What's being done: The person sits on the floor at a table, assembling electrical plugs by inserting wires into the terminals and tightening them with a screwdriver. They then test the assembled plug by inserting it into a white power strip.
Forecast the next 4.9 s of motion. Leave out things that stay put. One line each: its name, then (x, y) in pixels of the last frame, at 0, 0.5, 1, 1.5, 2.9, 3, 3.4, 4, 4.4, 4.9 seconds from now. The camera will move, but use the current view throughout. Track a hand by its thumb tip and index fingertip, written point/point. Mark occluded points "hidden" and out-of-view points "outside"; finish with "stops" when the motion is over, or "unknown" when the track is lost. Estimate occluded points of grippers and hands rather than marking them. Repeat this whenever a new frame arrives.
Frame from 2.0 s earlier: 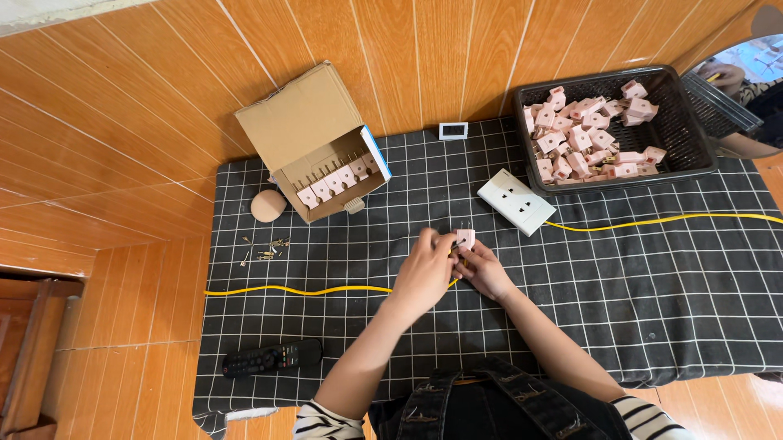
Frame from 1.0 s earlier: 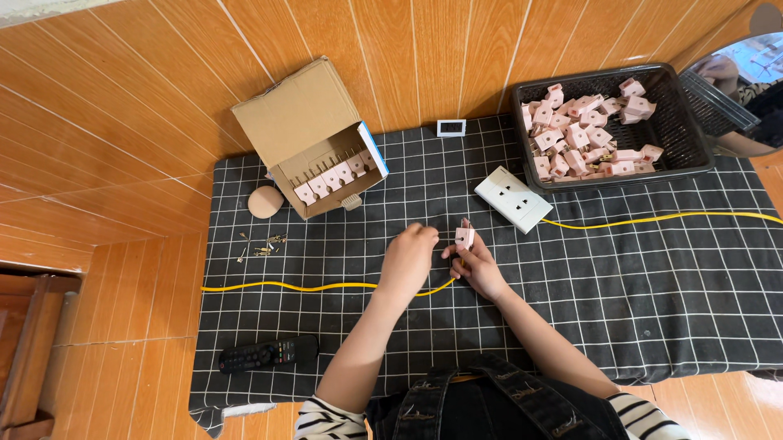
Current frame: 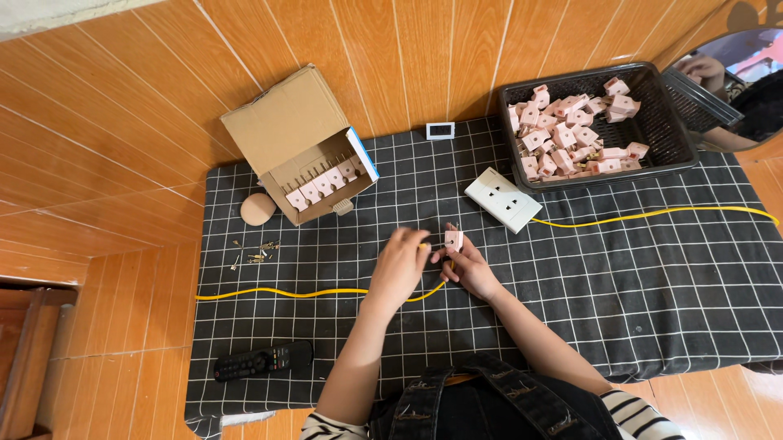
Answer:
yellow-handled screwdriver: (427, 247) (406, 249) (404, 237) (393, 251) (424, 263) (425, 263) (427, 260) (424, 260) (421, 256) (414, 256)
left hand: (423, 248)/(425, 237) (398, 240)/(399, 246) (413, 254)/(411, 242) (455, 268)/(452, 236) (424, 271)/(422, 261) (425, 270)/(423, 262) (421, 267)/(425, 260) (418, 255)/(417, 259) (417, 257)/(417, 249) (408, 250)/(408, 239)
right hand: (449, 248)/(445, 223) (464, 235)/(440, 230) (458, 239)/(440, 241) (454, 243)/(445, 252) (470, 232)/(446, 239) (470, 233)/(445, 240) (467, 233)/(444, 240) (462, 237)/(442, 241) (461, 237)/(446, 244) (459, 237)/(448, 245)

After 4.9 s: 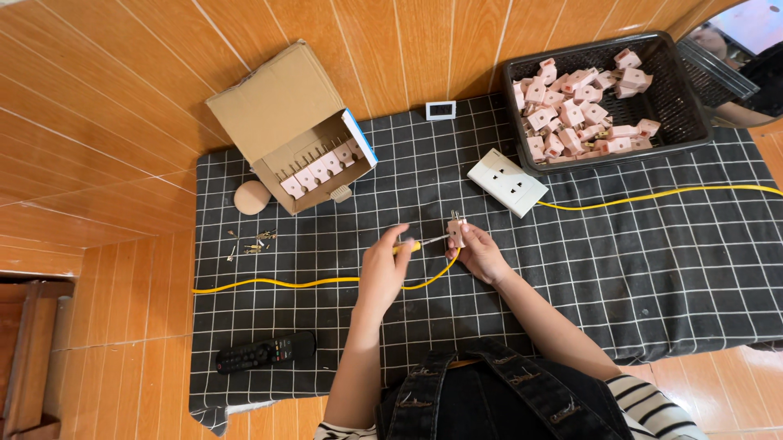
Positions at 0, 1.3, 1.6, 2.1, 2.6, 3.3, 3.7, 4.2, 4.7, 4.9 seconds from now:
yellow-handled screwdriver: (416, 246) (396, 242) (396, 242) (396, 242) (384, 236) (422, 253) stops
pink plug cover half: (455, 232) (432, 227) (418, 229) stops
pink plug base half: (460, 233) (455, 233) (457, 235) (450, 225) stops
left hand: (409, 240)/(408, 228) (444, 242)/(432, 212) (452, 268)/(441, 265) (447, 266)/(443, 265) (376, 245)/(379, 230) (420, 259)/(422, 248) (418, 261)/(422, 251) (421, 255)/(425, 252) (419, 240)/(416, 251) (419, 256)/(424, 247)
right hand: (461, 224)/(449, 232) (460, 224)/(446, 229) (458, 228)/(442, 227) (462, 227)/(459, 219) (474, 224)/(468, 218) (469, 229)/(464, 229) stops

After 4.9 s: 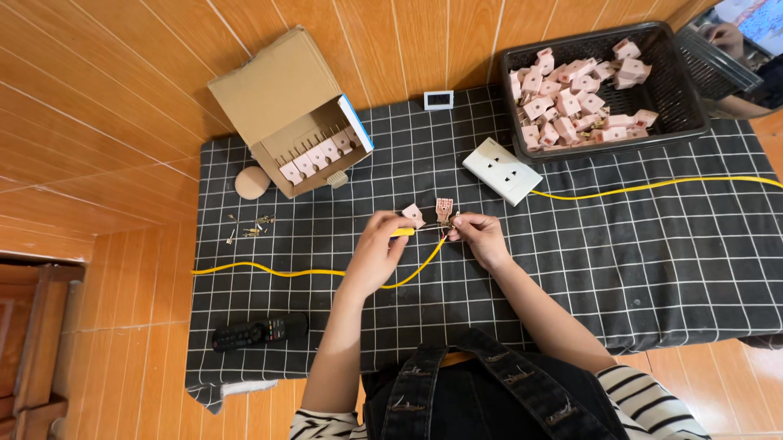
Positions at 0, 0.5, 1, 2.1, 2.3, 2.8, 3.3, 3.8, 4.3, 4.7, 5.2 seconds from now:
yellow-handled screwdriver: (409, 231) (409, 228) (375, 222) (365, 230) (365, 230) (365, 230) (361, 225) (401, 236) (408, 236) (410, 231) (410, 229)
left hand: (407, 235)/(413, 227) (407, 221)/(404, 237) (374, 227)/(372, 220) (440, 242)/(438, 238) (442, 239)/(440, 235) (447, 249)/(445, 243) (354, 238)/(357, 224) (404, 241)/(403, 232) (409, 242)/(410, 232) (407, 240)/(415, 229) (407, 225)/(408, 231)

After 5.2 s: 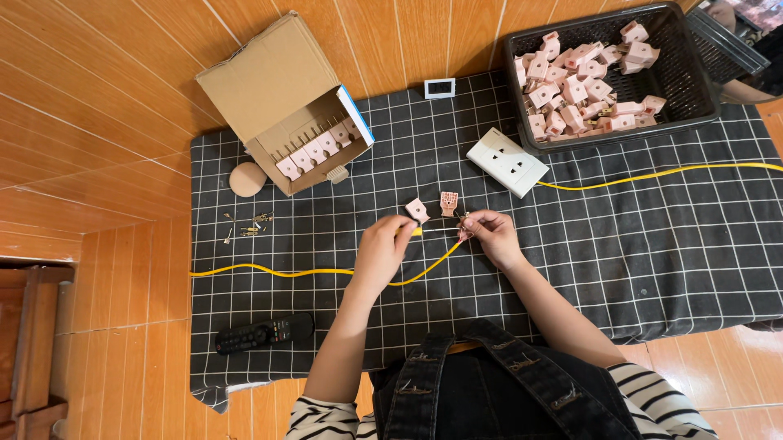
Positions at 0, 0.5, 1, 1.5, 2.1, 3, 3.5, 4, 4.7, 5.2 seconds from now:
yellow-handled screwdriver: (418, 231) (419, 231) (417, 237) (368, 212) (361, 230) stops
left hand: (414, 227)/(415, 232) (417, 233)/(422, 225) (413, 231)/(414, 233) (391, 228)/(390, 223) (454, 234)/(452, 233) (452, 235)/(451, 235) (451, 236)/(452, 235) (447, 232)/(448, 232) (440, 231)/(440, 231) (444, 238)/(454, 221)
right hand: (465, 220)/(464, 219) (467, 218)/(465, 217) (463, 220)/(461, 220) (467, 217)/(463, 218) (462, 221)/(459, 219) (462, 222)/(459, 222) (460, 227)/(460, 224) stops

